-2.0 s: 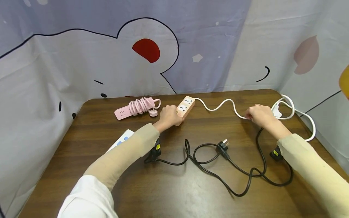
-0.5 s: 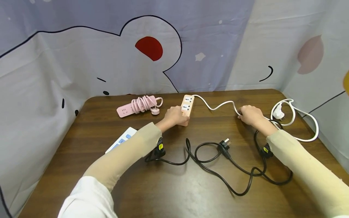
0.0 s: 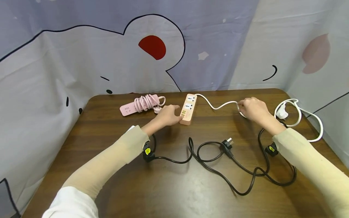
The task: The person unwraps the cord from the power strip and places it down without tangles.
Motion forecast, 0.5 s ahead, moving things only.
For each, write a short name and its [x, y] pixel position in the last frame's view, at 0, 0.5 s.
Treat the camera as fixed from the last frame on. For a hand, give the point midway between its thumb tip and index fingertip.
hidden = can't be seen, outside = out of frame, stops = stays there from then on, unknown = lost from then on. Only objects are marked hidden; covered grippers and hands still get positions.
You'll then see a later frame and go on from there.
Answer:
left hand: [181, 112] [166, 106]
right hand: [237, 107] [229, 96]

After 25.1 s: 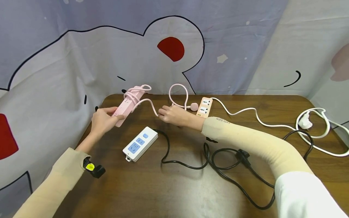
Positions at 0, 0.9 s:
pink power strip with pink cord: [129, 104] [138, 104]
left hand: [122, 112] [131, 112]
right hand: [162, 115] [153, 105]

